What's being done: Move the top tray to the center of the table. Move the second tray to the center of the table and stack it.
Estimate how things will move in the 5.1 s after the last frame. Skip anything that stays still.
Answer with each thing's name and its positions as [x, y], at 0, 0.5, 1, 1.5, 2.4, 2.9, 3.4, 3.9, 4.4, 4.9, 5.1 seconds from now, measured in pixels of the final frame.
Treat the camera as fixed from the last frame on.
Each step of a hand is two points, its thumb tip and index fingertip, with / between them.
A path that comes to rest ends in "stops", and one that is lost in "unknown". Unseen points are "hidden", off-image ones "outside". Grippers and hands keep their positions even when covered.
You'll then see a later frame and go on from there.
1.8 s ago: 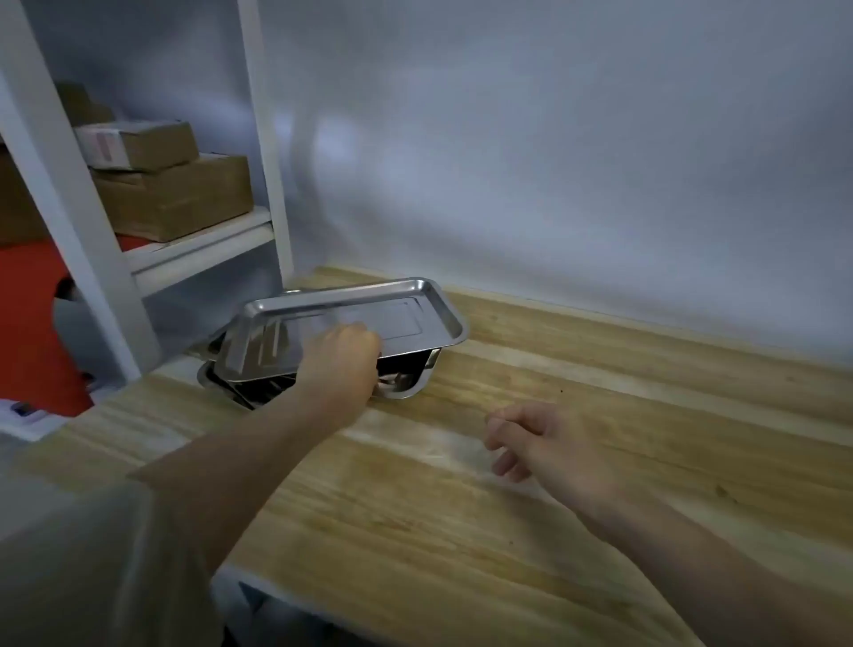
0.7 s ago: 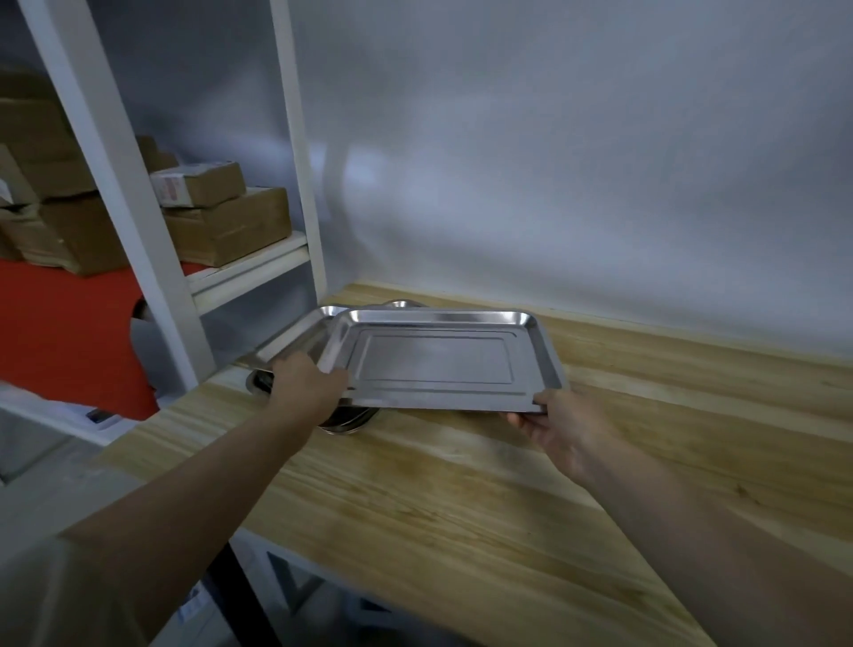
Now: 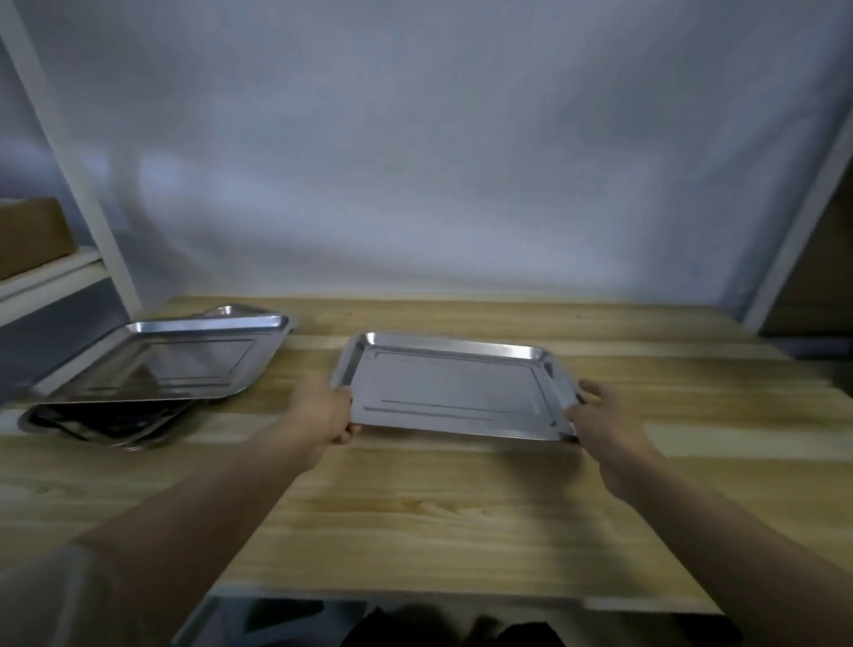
stainless steel tray: [453, 386] [481, 413] [486, 410] [487, 404] stops
stainless steel tray: [173, 359] [173, 359] [173, 359] [173, 359] [173, 359] [185, 360] [205, 376] [232, 362] [375, 351] [481, 388] [487, 396]
left hand: [342, 390]/[350, 395] [366, 410]/[371, 418] [431, 462]/[431, 433] [433, 453]/[430, 427] [245, 385]/[241, 395] [242, 379]/[234, 376] [205, 427]/[210, 408] [166, 437]/[179, 421] [286, 380]/[295, 381] [411, 397]/[418, 401] [413, 417]/[419, 412]
right hand: [572, 413]/[580, 381] [523, 437]/[528, 407] [484, 462]/[469, 437] [485, 454]/[470, 433] [417, 414]/[407, 413] [383, 406]/[371, 408] [290, 361]/[321, 349] [296, 392]/[282, 378] [432, 363]/[421, 364] [562, 402]/[545, 397] [569, 409]/[549, 409]

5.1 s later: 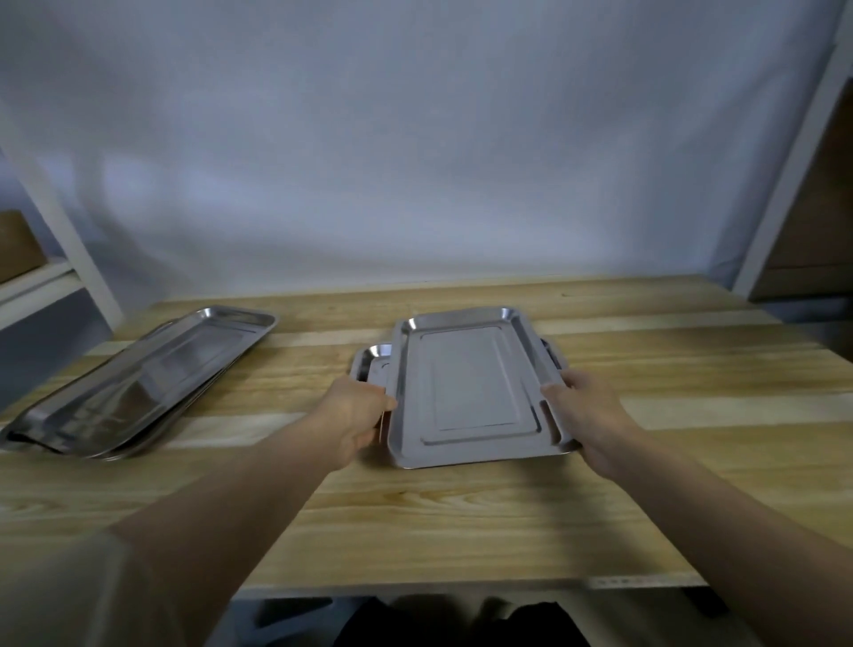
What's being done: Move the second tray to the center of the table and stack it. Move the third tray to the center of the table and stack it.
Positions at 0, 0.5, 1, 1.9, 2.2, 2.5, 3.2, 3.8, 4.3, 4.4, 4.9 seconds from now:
stainless steel tray: [472, 382] [466, 390] [478, 390] [461, 386] [458, 382] [452, 364] [461, 364] stops
stainless steel tray: [149, 378] [149, 378] [149, 378] [149, 378] [149, 378] [149, 378] [149, 378] [146, 376] [151, 376] [156, 377] [214, 387]
left hand: [392, 407]/[398, 402] [376, 396]/[372, 378] [344, 426]/[338, 413] [390, 444]/[398, 429] [390, 435]/[395, 421] [388, 410]/[391, 398] [231, 407]/[213, 376] [134, 432]/[131, 443] [132, 436]/[145, 428] [155, 430]/[163, 417] [262, 453]/[266, 429]
right hand: [548, 389]/[529, 390] [489, 394]/[498, 360] [376, 431]/[403, 428] [524, 435]/[488, 434] [484, 427]/[473, 429] [482, 402]/[467, 405] [383, 406]/[373, 401] [262, 435]/[252, 436] [226, 429]/[220, 433] [219, 416]/[221, 428] [263, 412]/[253, 414]

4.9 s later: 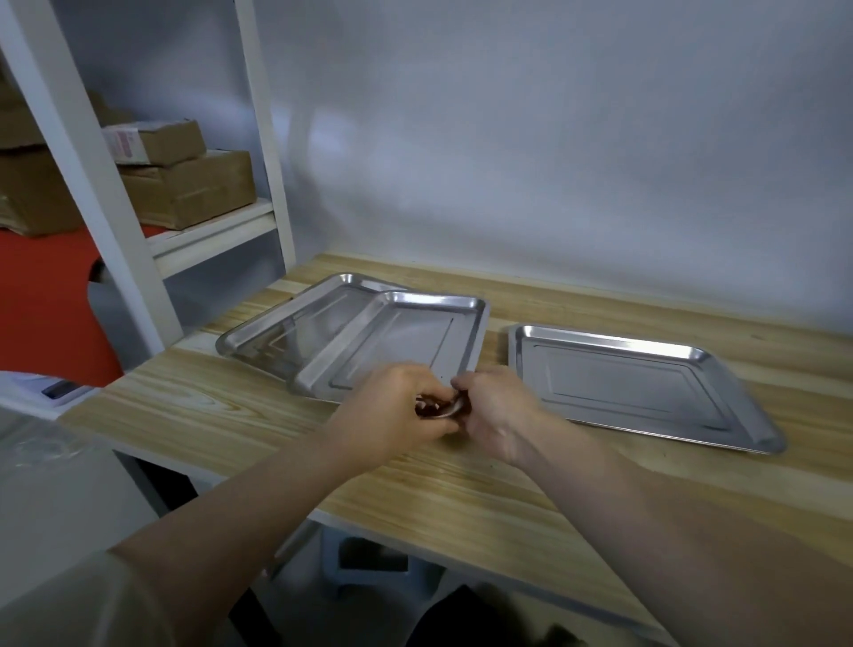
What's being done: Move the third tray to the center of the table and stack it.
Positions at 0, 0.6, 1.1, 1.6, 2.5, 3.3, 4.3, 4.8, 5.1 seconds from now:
stainless steel tray: [400, 347] [517, 359] [638, 371] [655, 370] [665, 380] [636, 379] [635, 388] [640, 397] [643, 402]
left hand: [459, 425]/[461, 402] [447, 376]/[454, 377] [571, 381]/[576, 377] [638, 407]/[626, 393] [606, 402]/[609, 377] [613, 404]/[606, 402] [555, 406]/[582, 399] [555, 414]/[556, 392] [413, 376]/[392, 344]
right hand: [452, 384]/[442, 383] [605, 412]/[589, 385] [755, 417]/[776, 370] [658, 435]/[645, 406] [783, 491]/[719, 444] [732, 434]/[691, 418] [685, 443]/[662, 429] [656, 441]/[645, 421] [600, 418]/[587, 404]

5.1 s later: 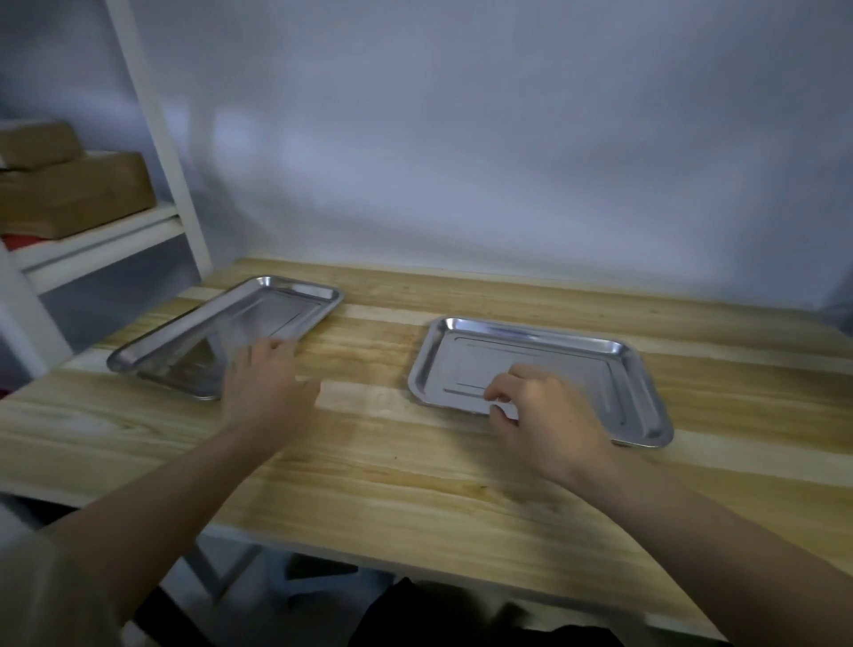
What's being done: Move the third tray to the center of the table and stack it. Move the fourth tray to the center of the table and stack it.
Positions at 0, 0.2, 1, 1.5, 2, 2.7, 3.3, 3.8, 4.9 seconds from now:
stainless steel tray: [229, 334] [229, 334] [232, 340] [242, 354] [297, 348] [464, 325] [541, 360] [548, 367] [536, 367]
left hand: [316, 376]/[296, 346] [244, 396]/[230, 389] [256, 393]/[245, 407] [295, 427]/[292, 417] [219, 390]/[205, 365] [394, 345]/[397, 363] [482, 374]/[484, 388] [496, 389]/[512, 391] [471, 396]/[487, 367]
right hand: [491, 400]/[482, 387] [425, 400]/[419, 397] [306, 399]/[306, 426] [290, 398]/[286, 405] [352, 398]/[335, 397] [554, 376]/[531, 375] [610, 388]/[623, 354] [526, 403]/[529, 389] [539, 441]/[541, 434]

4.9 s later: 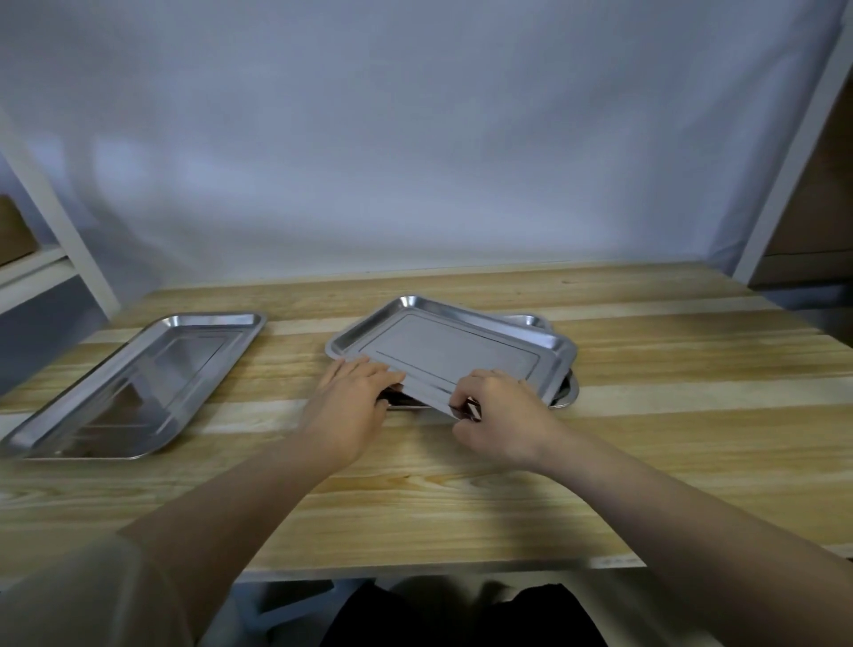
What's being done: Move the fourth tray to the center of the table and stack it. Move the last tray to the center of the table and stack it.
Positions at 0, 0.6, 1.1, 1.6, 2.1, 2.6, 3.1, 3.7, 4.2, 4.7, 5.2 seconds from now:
stainless steel tray: [140, 382] [140, 382] [140, 382] [140, 382] [140, 382] [140, 382] [140, 382] [178, 377] [186, 377] [205, 374] [209, 370]
left hand: [390, 392]/[404, 360] [405, 392]/[416, 377] [393, 398]/[419, 384] [397, 396]/[421, 385] [375, 403]/[382, 399] [387, 394]/[397, 390] [300, 392]/[303, 365] [121, 443]/[107, 427] [110, 438]/[98, 432] [135, 436]/[119, 432] [135, 432]/[120, 431]
right hand: [454, 422]/[455, 415] [510, 406]/[471, 389] [500, 407]/[488, 393] [471, 405]/[482, 398] [495, 411]/[466, 391] [509, 397]/[485, 388] [400, 399]/[390, 372] [242, 438]/[255, 441] [146, 416]/[186, 433] [196, 408]/[207, 414] [206, 407]/[216, 406]

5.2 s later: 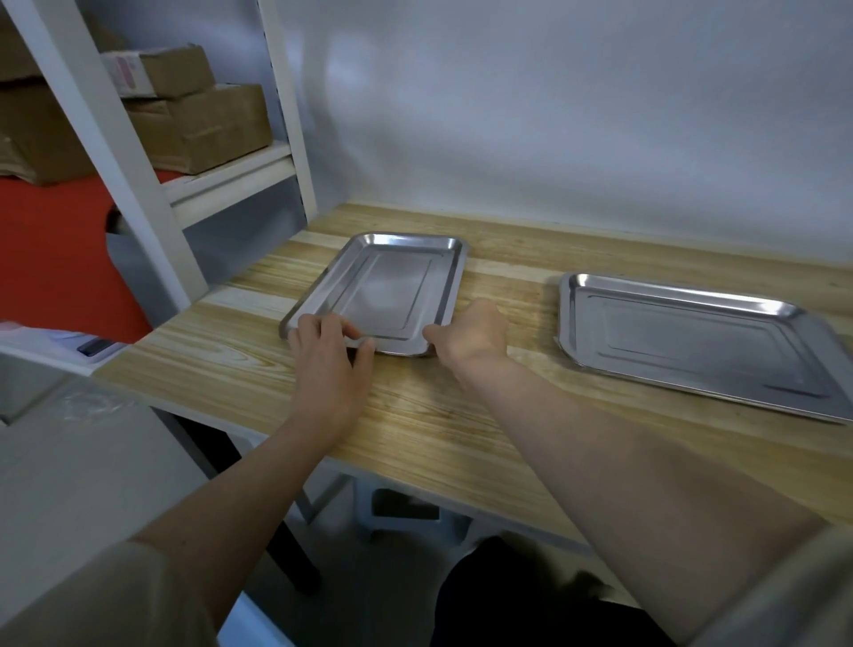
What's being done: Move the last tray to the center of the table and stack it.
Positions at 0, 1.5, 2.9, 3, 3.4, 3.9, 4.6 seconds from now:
stainless steel tray: [384, 291] [504, 271] [717, 327] [742, 331] [759, 338] [742, 332] [731, 335]
left hand: [368, 336]/[355, 332] [420, 318]/[414, 311] [670, 352]/[665, 340] [692, 360]/[697, 344] [684, 358]/[677, 388] [663, 368]/[673, 316] [679, 362]/[687, 358]
right hand: [427, 329]/[446, 332] [570, 326]/[585, 310] [827, 371]/[842, 344] [776, 381]/[779, 355] [709, 411]/[704, 374] [796, 430]/[776, 409] [834, 413]/[794, 394]

